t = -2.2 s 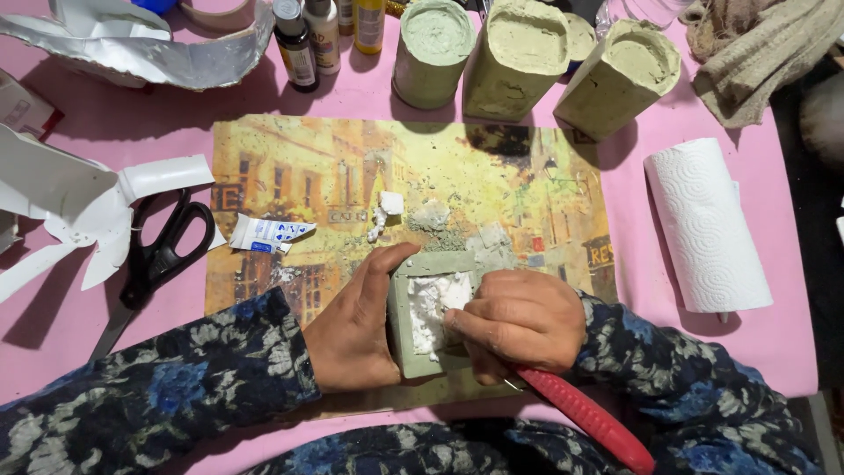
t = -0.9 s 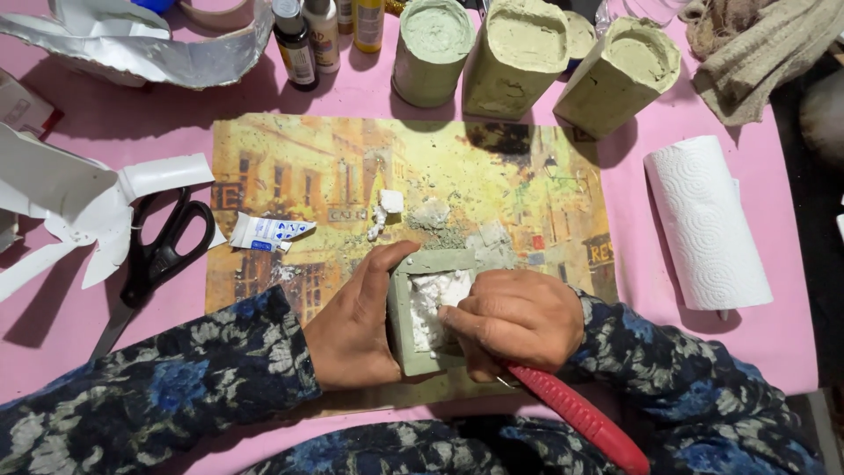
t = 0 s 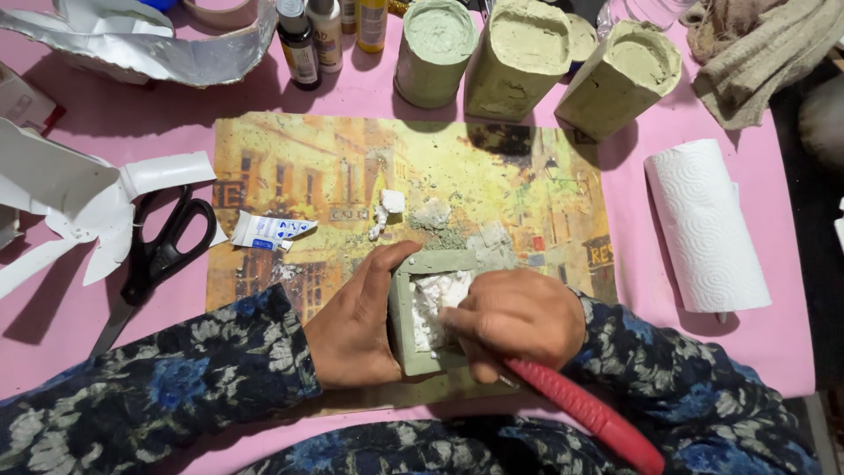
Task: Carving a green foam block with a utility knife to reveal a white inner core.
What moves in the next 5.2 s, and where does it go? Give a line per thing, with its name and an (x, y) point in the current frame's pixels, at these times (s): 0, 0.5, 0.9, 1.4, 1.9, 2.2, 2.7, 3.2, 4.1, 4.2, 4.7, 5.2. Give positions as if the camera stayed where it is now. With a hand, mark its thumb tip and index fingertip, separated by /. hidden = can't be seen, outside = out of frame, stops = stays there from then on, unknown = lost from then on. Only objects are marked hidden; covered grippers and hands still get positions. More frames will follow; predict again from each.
red utility knife: (558, 391) (575, 394) (545, 381) (547, 380) (549, 393) (563, 393) (546, 382) (540, 378) (547, 386) (541, 390) (540, 345) (547, 355)
right hand: (469, 383)/(448, 312) (478, 383)/(464, 312) (458, 369)/(447, 302) (461, 370)/(445, 299) (458, 366)/(450, 302) (470, 378)/(459, 311) (455, 343)/(448, 304) (451, 363)/(445, 298) (455, 365)/(444, 301) (457, 372)/(447, 305) (452, 317)/(456, 302) (463, 330)/(460, 313)

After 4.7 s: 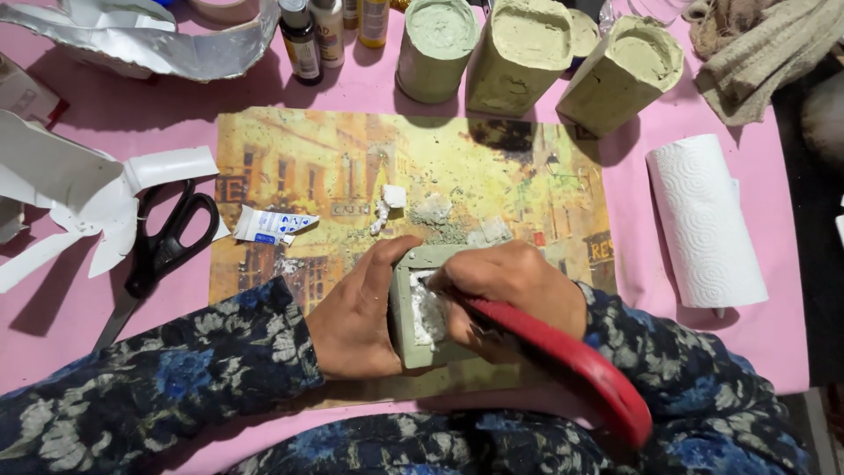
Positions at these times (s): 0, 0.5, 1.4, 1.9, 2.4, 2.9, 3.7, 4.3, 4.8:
green block with white foam core: (427, 307) (429, 309) (436, 302) (442, 302) stops
red utility knife: (541, 340) (547, 350) (581, 345) (624, 327) (591, 334) (672, 369) (598, 347) (492, 411) (673, 362)
left hand: (431, 362)/(418, 239) (427, 365)/(417, 239) (435, 361)/(420, 235) (436, 357)/(421, 238) (438, 353)/(421, 237) (444, 368)/(406, 229) (408, 353)/(461, 236) (425, 351)/(440, 233) (427, 355)/(439, 236)
right hand: (453, 312)/(457, 298) (464, 325)/(461, 308) (480, 332)/(472, 315) (520, 290)/(507, 278) (496, 300)/(484, 285) (557, 304)/(537, 282) (502, 305)/(486, 291) (451, 361)/(466, 316) (560, 298)/(544, 279)

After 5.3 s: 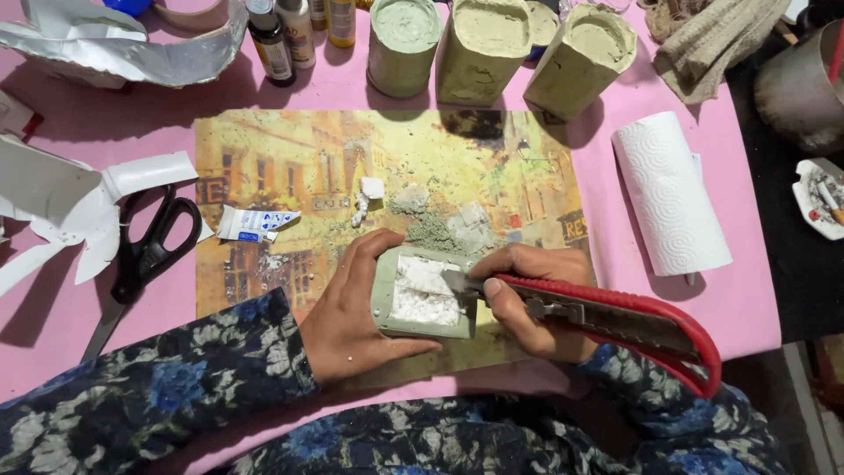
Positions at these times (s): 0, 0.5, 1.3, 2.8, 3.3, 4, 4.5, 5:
red utility knife: (580, 313) (475, 398) (569, 252) (616, 302) (585, 248) (517, 390) (589, 251) (503, 389)
right hand: (494, 286)/(479, 270) (432, 348)/(444, 308) (486, 272)/(463, 263) (515, 281)/(497, 263) (498, 266)/(481, 258) (464, 344)/(453, 309) (504, 259)/(483, 256) (453, 359)/(443, 312)

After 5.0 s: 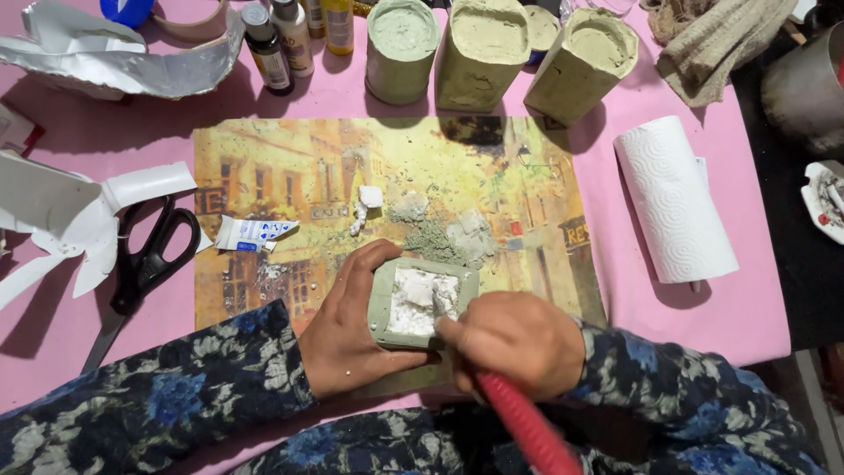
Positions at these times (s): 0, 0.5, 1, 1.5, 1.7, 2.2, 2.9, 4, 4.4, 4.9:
red utility knife: (504, 400) (571, 276) (532, 359) (607, 283) (589, 296) (537, 373) (521, 384) (511, 351) (540, 342) (597, 294)
left hand: (424, 360)/(394, 249) (433, 363)/(397, 248) (428, 360)/(395, 246) (430, 374)/(428, 231) (410, 357)/(417, 242) (433, 352)/(406, 241) (430, 348)/(390, 243) (424, 351)/(395, 254) stops
right hand: (454, 369)/(443, 321) (493, 276)/(472, 262) (454, 332)/(431, 297) (516, 275)/(497, 269) (500, 280)/(484, 280) (465, 317)/(458, 306) (460, 328)/(448, 307) (430, 322)/(426, 304) (460, 335)/(438, 306) (490, 296)/(474, 277)

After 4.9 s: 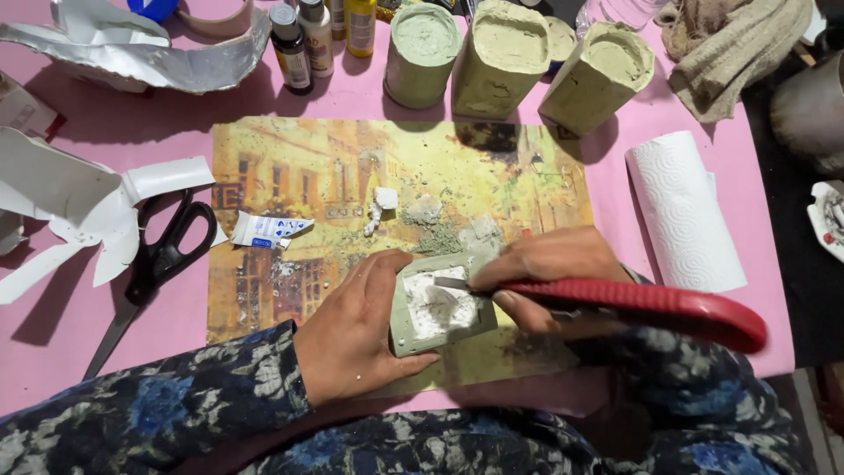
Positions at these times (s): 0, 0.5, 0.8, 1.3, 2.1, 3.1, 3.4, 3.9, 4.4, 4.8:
red utility knife: (607, 301) (565, 292) (555, 362) (586, 312) (591, 361) (631, 328) (625, 318) (596, 338) (494, 407) (591, 346)
right hand: (499, 299)/(483, 280) (467, 299)/(446, 285) (475, 345)/(453, 313) (491, 301)/(477, 282) (469, 383)/(468, 324) (526, 282)/(509, 269) (524, 279)/(509, 267) (507, 291)/(494, 278) (454, 364)/(456, 321) (506, 295)/(494, 281)

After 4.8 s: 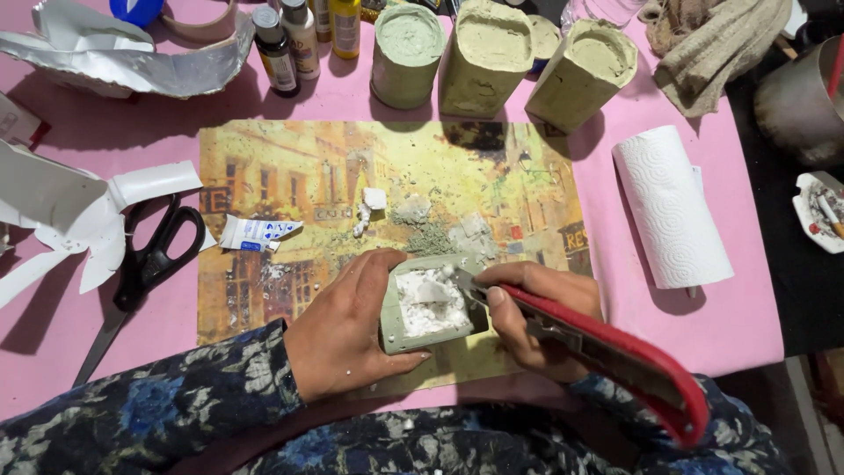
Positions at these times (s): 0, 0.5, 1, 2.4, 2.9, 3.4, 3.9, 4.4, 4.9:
green block with white foam core: (433, 302) (426, 301) (430, 300) (362, 299) (325, 285) (355, 261) (365, 278) (355, 271) (357, 271)
red utility knife: (580, 340) (555, 351) (471, 404) (607, 207) (621, 197) (509, 206) (519, 211) stops
small white foam chunk: hidden hidden hidden hidden (368, 231) (368, 231) (424, 269) hidden hidden
left hand: (421, 357)/(403, 255) (419, 356)/(403, 256) (415, 358)/(406, 255) (385, 253)/(368, 250) (355, 268)/(317, 223) (361, 319)/(327, 198) (358, 344)/(369, 230) (342, 330)/(365, 204) (352, 334)/(361, 206)
right hand: (497, 292)/(485, 278) (469, 294)/(458, 281) (437, 360)/(434, 319) (545, 209)/(527, 210) (561, 219)/(555, 214) (502, 234)/(532, 204) (421, 289)/(425, 265) (392, 277)/(394, 266) (393, 293)/(393, 273)

